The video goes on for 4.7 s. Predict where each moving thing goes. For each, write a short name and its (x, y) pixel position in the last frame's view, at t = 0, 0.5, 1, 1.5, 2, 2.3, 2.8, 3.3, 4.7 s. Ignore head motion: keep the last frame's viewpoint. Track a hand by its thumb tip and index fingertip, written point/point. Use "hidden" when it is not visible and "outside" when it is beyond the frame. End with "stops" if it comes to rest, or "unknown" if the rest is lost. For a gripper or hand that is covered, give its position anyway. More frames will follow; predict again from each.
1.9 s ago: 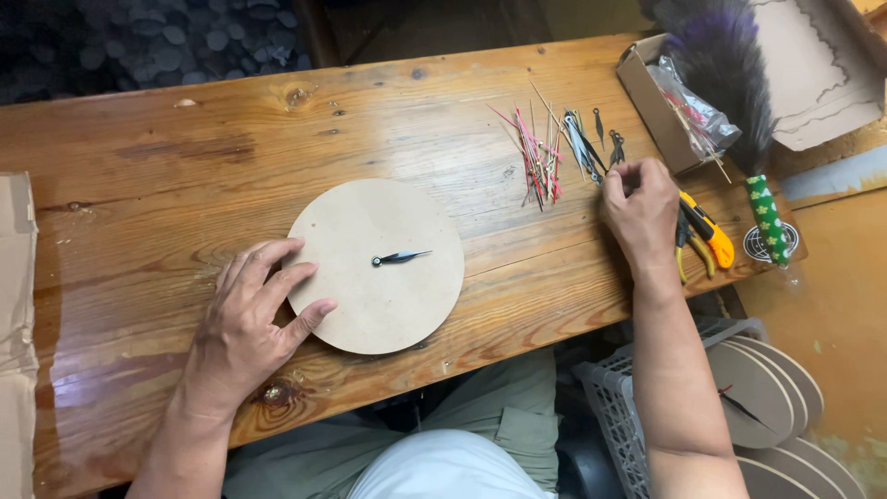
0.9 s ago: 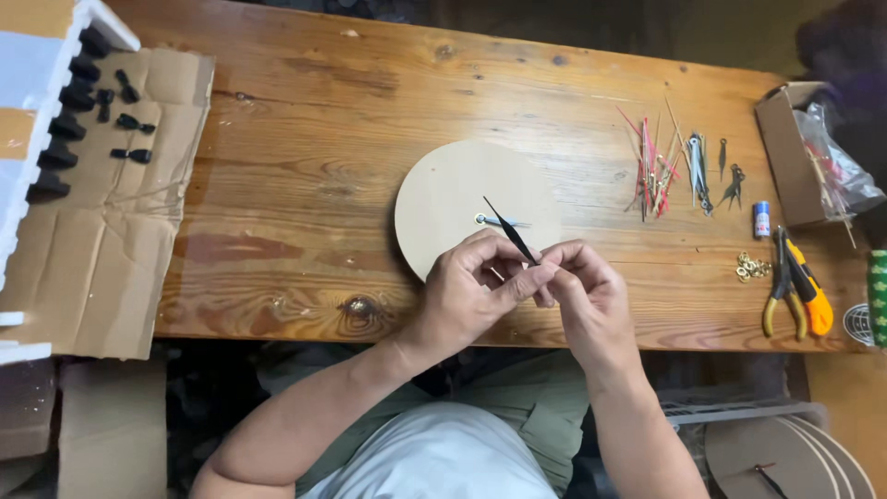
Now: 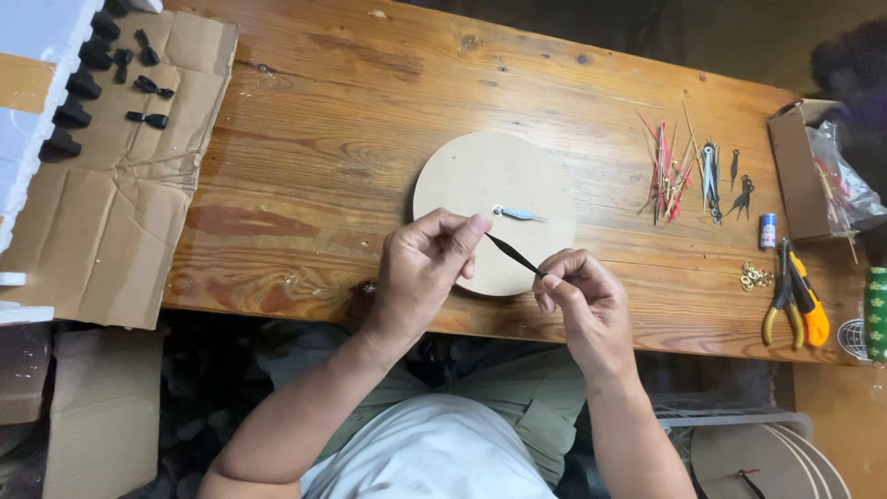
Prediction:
long black clock minute hand: (513, 254) (521, 310) (521, 325) (519, 290) (532, 259) (553, 235) (539, 227) (544, 230) (546, 234)
left hand: (484, 218)/(486, 242) (456, 255)/(469, 263) (516, 326)/(515, 327) (515, 284)/(511, 291) (506, 258)/(495, 246) (497, 293)/(480, 239) (513, 305)/(494, 243) (512, 303)/(494, 247) (513, 294)/(495, 248)
right hand: (549, 275)/(547, 285) (555, 316)/(560, 323) (540, 305)/(545, 315) (527, 283)/(523, 271) (537, 266)/(535, 249) (560, 236)/(550, 222) (535, 225)/(530, 209) (537, 226)/(533, 213) (537, 231)/(536, 217)

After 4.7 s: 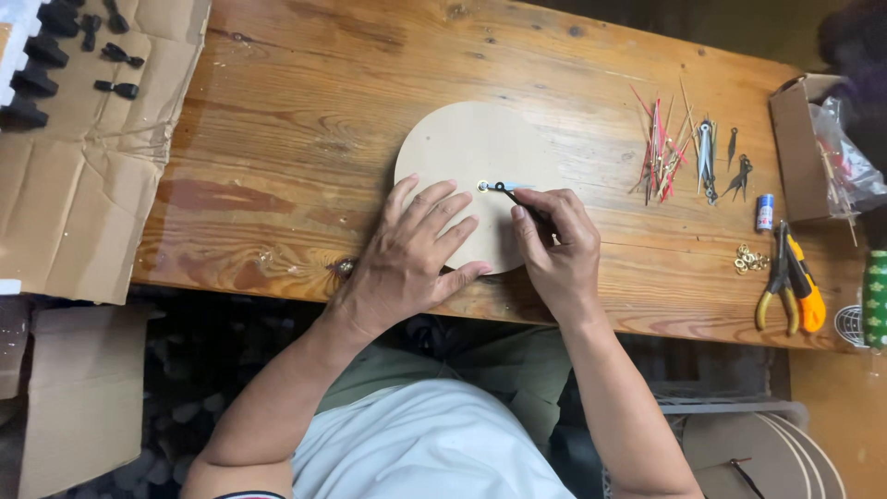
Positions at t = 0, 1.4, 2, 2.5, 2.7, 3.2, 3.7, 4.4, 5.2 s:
long black clock minute hand: (528, 208) (516, 205) (511, 201) stops
left hand: (493, 270)/(475, 223) (468, 193)/(467, 186) (474, 189)/(469, 189) (475, 187)/(467, 191) (476, 186)/(465, 193) (473, 186)/(467, 193) (476, 193)/(468, 195) stops
right hand: (519, 205)/(517, 190) (504, 203)/(504, 189) (499, 200)/(497, 185) stops

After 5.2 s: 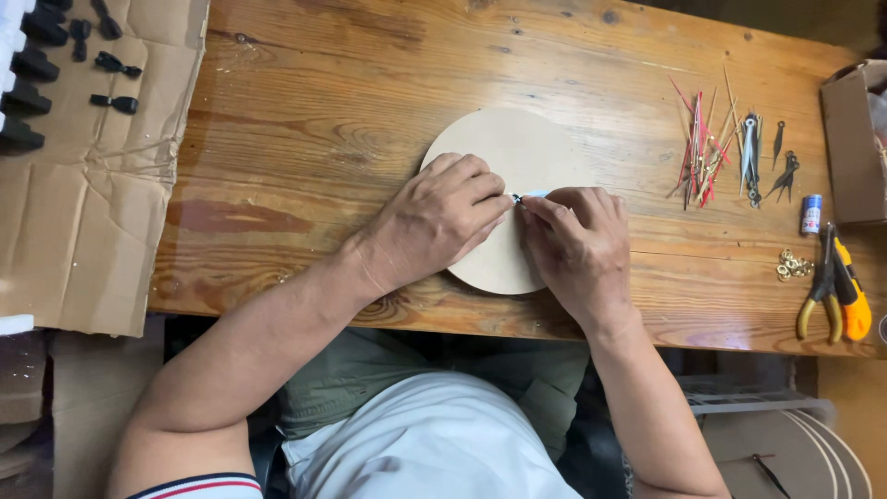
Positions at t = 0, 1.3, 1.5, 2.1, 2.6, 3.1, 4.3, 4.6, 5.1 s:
long black clock minute hand: (539, 219) (541, 211) (541, 212) (529, 235) (528, 225) (540, 211) (546, 210) stops
left hand: (505, 214)/(499, 210) (502, 214)/(496, 211) (500, 212)/(496, 211) (497, 211)/(495, 210) (502, 209)/(493, 211) (499, 209)/(492, 210) (507, 195)/(498, 198) stops
right hand: (535, 210)/(528, 200) (532, 192)/(535, 187) (529, 199)/(534, 191) (527, 198)/(535, 195) (517, 227)/(534, 222) (537, 220)/(540, 212) (534, 209)/(539, 205) (525, 202)/(534, 194) (527, 205)/(530, 198)

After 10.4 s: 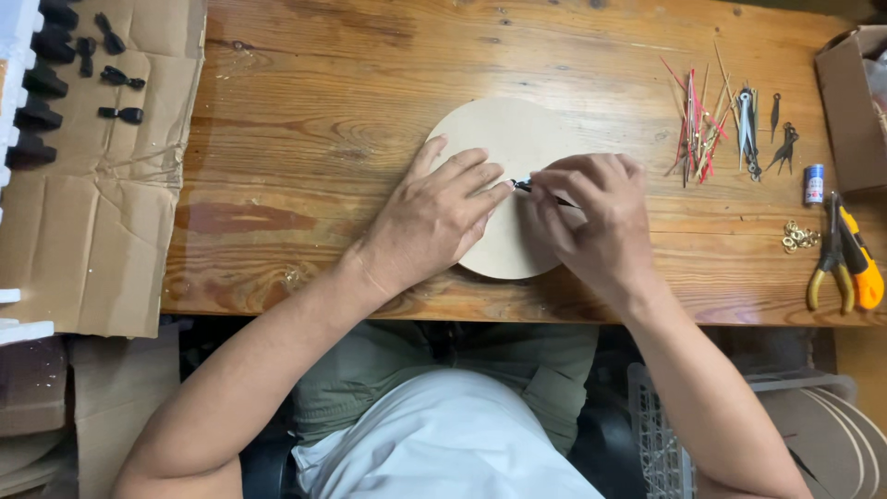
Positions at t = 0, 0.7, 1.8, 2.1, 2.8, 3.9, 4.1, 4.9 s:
long black clock minute hand: (550, 197) (532, 219) (527, 221) (526, 221) (528, 221) (548, 189) (546, 194) (544, 180)
left hand: (491, 212)/(508, 192) (477, 178)/(485, 164) (502, 179)/(470, 106) (504, 179)/(469, 103) (503, 178)/(468, 101) (521, 288)/(507, 143) (513, 289)/(507, 141) (481, 287)/(510, 145)
right hand: (537, 191)/(535, 182) (533, 180)/(535, 172) (514, 182)/(524, 187) (516, 181)/(521, 188) (515, 181)/(520, 188) (572, 217)/(593, 172) (571, 207)/(583, 170) (580, 178)/(586, 163)

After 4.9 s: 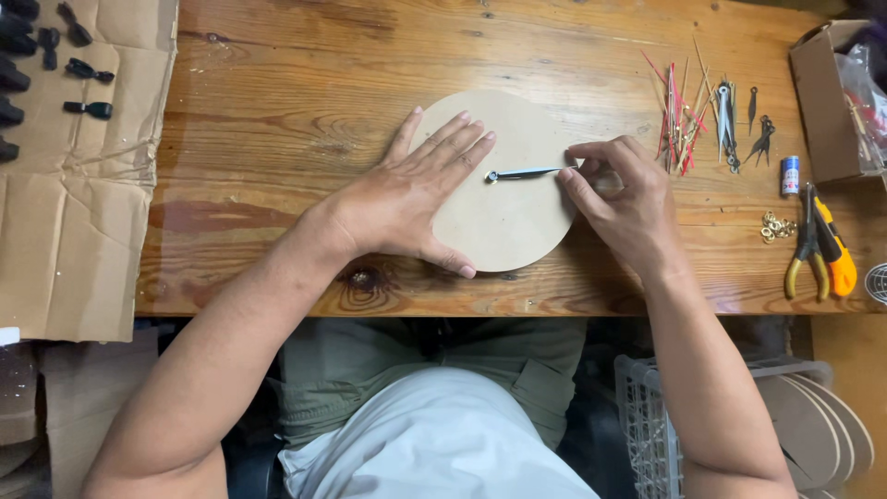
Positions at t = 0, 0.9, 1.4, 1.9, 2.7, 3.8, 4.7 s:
round wooden clock face: (491, 182) (486, 175) (479, 199) stops
long black clock minute hand: (528, 173) (536, 171) (536, 171) (538, 191) (544, 198) (557, 196) (555, 194)
left hand: (468, 282)/(494, 139) (420, 230)/(417, 93) (409, 264)/(429, 153) (423, 289)/(430, 177) (504, 216)/(505, 169) (553, 200)/(540, 201) (555, 195)/(540, 203)
right hand: (564, 171)/(570, 157) (605, 191)/(592, 172) (576, 227)/(589, 199) (566, 224)/(579, 199) (580, 211)/(577, 193) (568, 193)/(564, 199) (569, 195)/(566, 201)

